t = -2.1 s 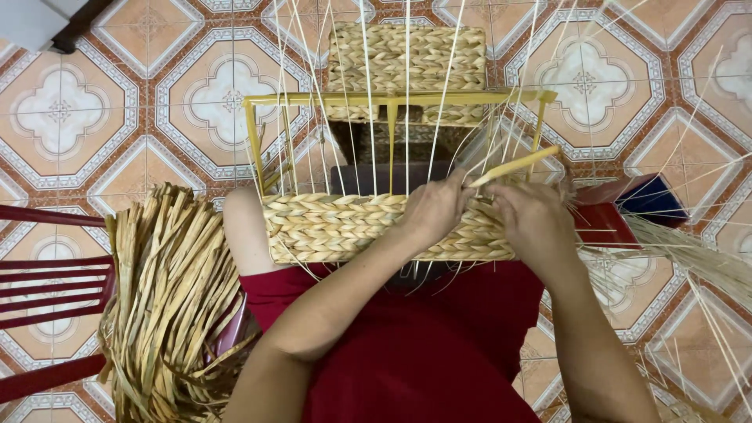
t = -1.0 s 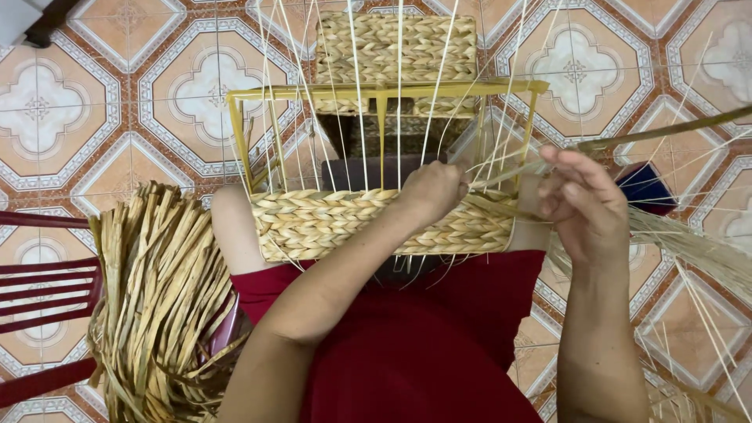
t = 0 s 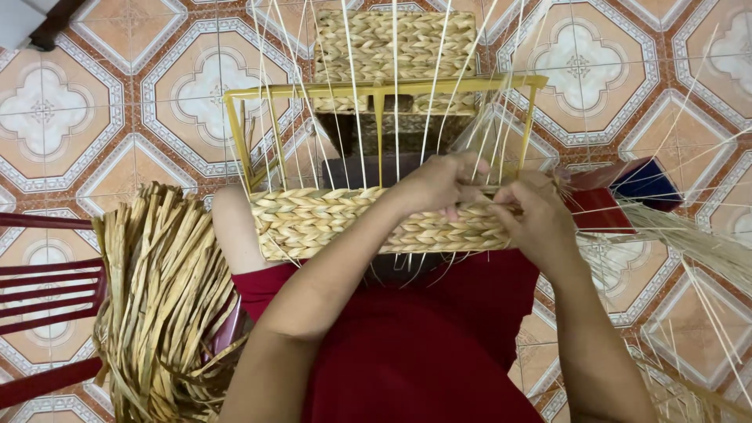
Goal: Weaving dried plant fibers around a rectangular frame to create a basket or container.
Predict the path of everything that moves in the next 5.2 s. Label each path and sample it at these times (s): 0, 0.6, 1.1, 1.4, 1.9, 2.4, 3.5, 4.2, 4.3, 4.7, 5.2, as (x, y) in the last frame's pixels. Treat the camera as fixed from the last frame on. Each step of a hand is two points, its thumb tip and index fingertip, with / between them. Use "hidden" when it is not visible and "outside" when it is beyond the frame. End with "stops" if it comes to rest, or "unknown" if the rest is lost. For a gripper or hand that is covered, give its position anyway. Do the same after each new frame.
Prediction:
dried fiber strand: (493, 200) (542, 168) (499, 190) (496, 189) (497, 204) (541, 145) (554, 150) (533, 135) (538, 164) (519, 194) (518, 192)
left hand: (479, 194)/(488, 167) (475, 189)/(476, 182) (470, 188)/(479, 188) (486, 178)/(490, 175) (480, 182)/(491, 157) (481, 188)/(482, 186) (498, 183)/(492, 185) (487, 177)/(488, 174) (488, 179)/(491, 177) (503, 186)/(503, 192) (475, 184)/(483, 151)
right hand: (491, 209)/(504, 204) (496, 160)/(493, 162) (510, 193)/(516, 170) (503, 192)/(513, 187) (519, 226)/(533, 222) (504, 183)/(499, 184) (546, 192)/(529, 192) (496, 189)/(496, 185) (490, 199)/(491, 191) (519, 208)/(521, 197) (514, 237)/(520, 223)

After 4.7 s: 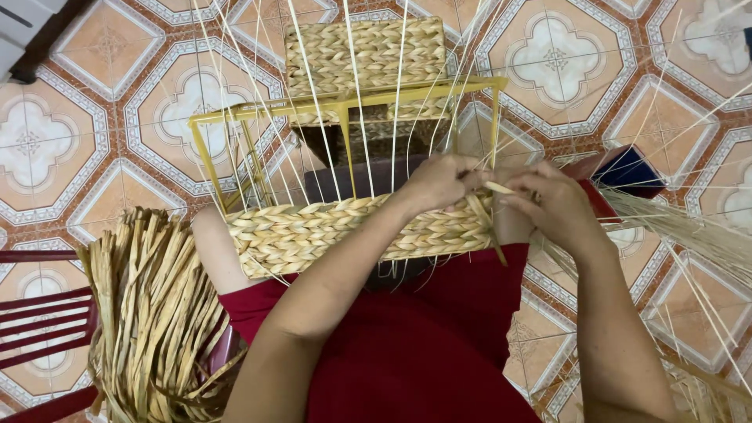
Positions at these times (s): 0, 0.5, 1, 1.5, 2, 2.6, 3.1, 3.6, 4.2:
dried fiber strand: (503, 189) (501, 188) (508, 175) (481, 140) (486, 189) (489, 195) (501, 191) (497, 194) (494, 174)
left hand: (486, 182)/(487, 189) (458, 183)/(463, 150) (492, 189)/(476, 165) (476, 178)/(466, 173) (482, 178)/(478, 159) (477, 180)/(470, 181) (472, 163)/(470, 152) (491, 176)/(485, 176) (498, 175)/(496, 169)
right hand: (504, 203)/(506, 192) (501, 233)/(507, 218) (527, 166)/(533, 154) (492, 170)/(492, 165) (497, 175)/(516, 151) (487, 176)/(482, 172) (528, 158)/(549, 146) (501, 206)/(500, 199) (499, 177)/(501, 185)

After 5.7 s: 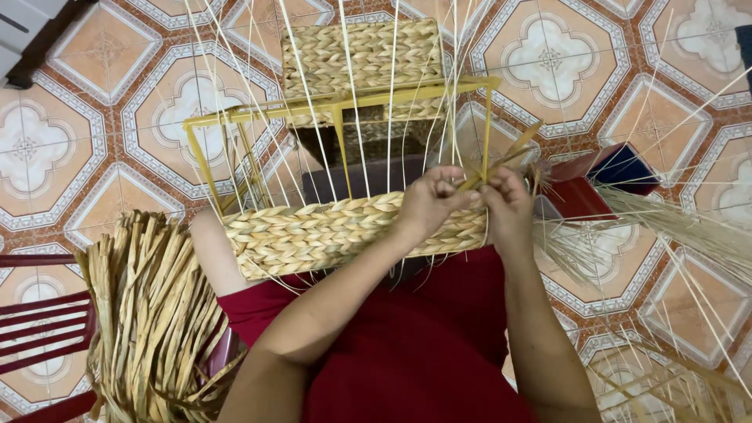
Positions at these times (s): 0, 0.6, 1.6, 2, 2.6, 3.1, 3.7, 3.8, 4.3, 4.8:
partly woven basket on yellow frame: (349, 210) (355, 210) (358, 208) (361, 207) (380, 204) (375, 211) (365, 212) (368, 209) (360, 206) (358, 205)
dried fiber strand: (499, 162) (458, 207) (412, 264) (413, 256) (441, 245) (432, 254) (419, 258) (420, 258) (425, 262) (424, 269)
dried fiber strand: hidden hidden hidden hidden hidden (163, 288) (91, 132) (295, 196) (324, 201) (321, 198)
left hand: (472, 193)/(466, 178) (417, 252)/(424, 253) (480, 179)/(481, 159) (441, 192)/(433, 196) (145, 244)/(144, 243) (176, 248)/(173, 249) (76, 159)/(98, 133) (387, 186)/(397, 168) (460, 186)/(469, 179) (474, 179)/(470, 176)
right hand: (484, 189)/(486, 172) (497, 183)/(496, 170) (483, 169)/(477, 161) (480, 169)/(484, 165) (524, 194)/(524, 190) (523, 200)/(524, 193) (516, 175)/(514, 163) (490, 175)/(494, 160) (500, 190)/(503, 186) (483, 175)/(484, 171)

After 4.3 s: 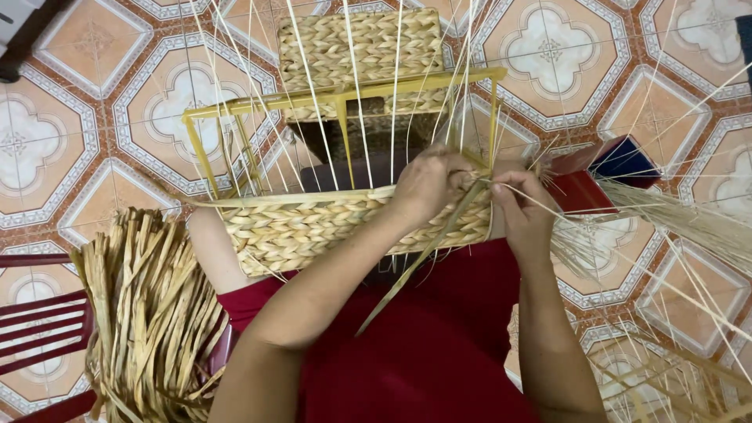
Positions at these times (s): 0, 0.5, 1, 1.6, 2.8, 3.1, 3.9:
dried fiber strand: (421, 258) (420, 266) (441, 171) (482, 70) hidden hidden hidden
dried fiber strand: (317, 197) (313, 195) (306, 203) (320, 201) (316, 186) (304, 104) (254, 96)
left hand: (455, 181)/(464, 174) (469, 175)/(465, 171) (423, 178)/(429, 175) (463, 141)/(459, 148) (440, 174)/(435, 158) (428, 176)/(432, 153) (411, 145)/(438, 142)
right hand: (495, 186)/(498, 181) (478, 171)/(479, 167) (485, 151)/(480, 148) (475, 159)/(473, 152) (443, 179)/(443, 170) (451, 164)/(457, 160) (450, 171)/(448, 164)

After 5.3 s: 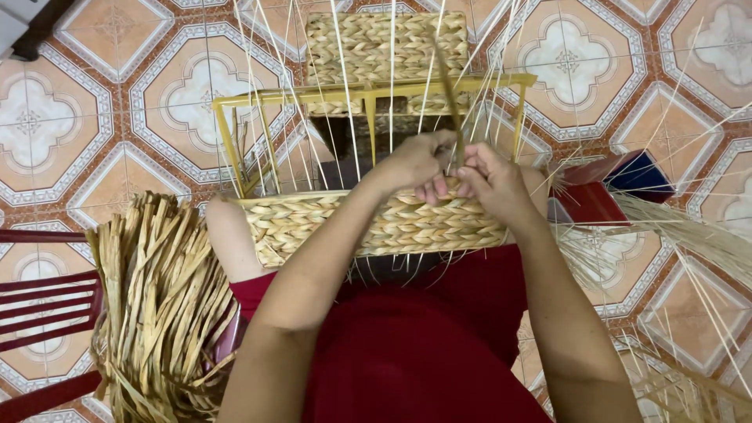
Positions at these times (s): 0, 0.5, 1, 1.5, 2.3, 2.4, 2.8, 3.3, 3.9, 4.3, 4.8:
dried fiber strand: (447, 88) (478, 250) (343, 199) (343, 199) (343, 199) (343, 199) (343, 199) (343, 199) (343, 199) (324, 172) (466, 67)
dried fiber strand: hidden hidden hidden (183, 304) (84, 191) (53, 156) (279, 157) (304, 145) (299, 154) (276, 166) (276, 166)
left hand: (442, 164)/(454, 149) (431, 185)/(428, 164) (337, 187)/(329, 172) (226, 270)/(209, 255) unknown
right hand: (460, 171)/(460, 165) (450, 178)/(442, 174) (466, 164)/(465, 149) (533, 188)/(533, 181) (479, 170)/(477, 153) (467, 168)/(469, 148) (475, 175)/(476, 169) (479, 191)/(480, 184) (458, 145)/(460, 146) (433, 182)/(433, 167) (458, 161)/(453, 153)

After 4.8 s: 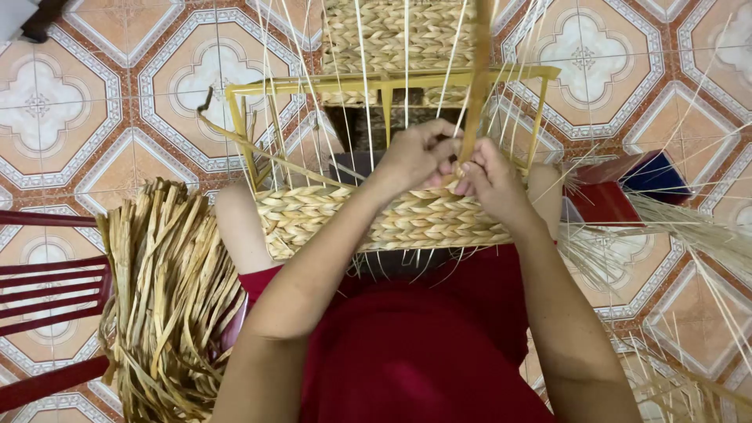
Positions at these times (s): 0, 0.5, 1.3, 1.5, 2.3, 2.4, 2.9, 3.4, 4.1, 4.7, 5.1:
partly woven basket on yellow frame: (389, 196) (387, 194) (384, 259) (382, 283) (377, 201) (380, 195) (380, 188) stops
dried fiber strand: (479, 71) (334, 157) hidden hidden hidden hidden hidden hidden hidden hidden hidden
dried fiber strand: (300, 170) (300, 170) (299, 246) (306, 224) (331, 144) (326, 128) (178, 155) (300, 223) (303, 67) (271, 96) (264, 79)
left hand: (448, 155)/(456, 147) (398, 164)/(389, 148) (393, 242)/(396, 238) (372, 261)/(373, 260) (400, 129)/(407, 152) (364, 110)/(392, 142) (412, 184)/(397, 134) (384, 195)/(401, 159) (398, 158)/(400, 143) (377, 159)/(360, 137) (375, 192)/(367, 172)
right hand: (464, 162)/(460, 154) (443, 165)/(440, 157) (417, 256)/(412, 238) (412, 276)/(410, 270) (426, 177)/(432, 174) (428, 163)/(434, 160) (422, 172)/(417, 170) (432, 146)/(432, 141) (414, 160)/(415, 156) (406, 166)/(397, 160) (408, 154)/(411, 145)

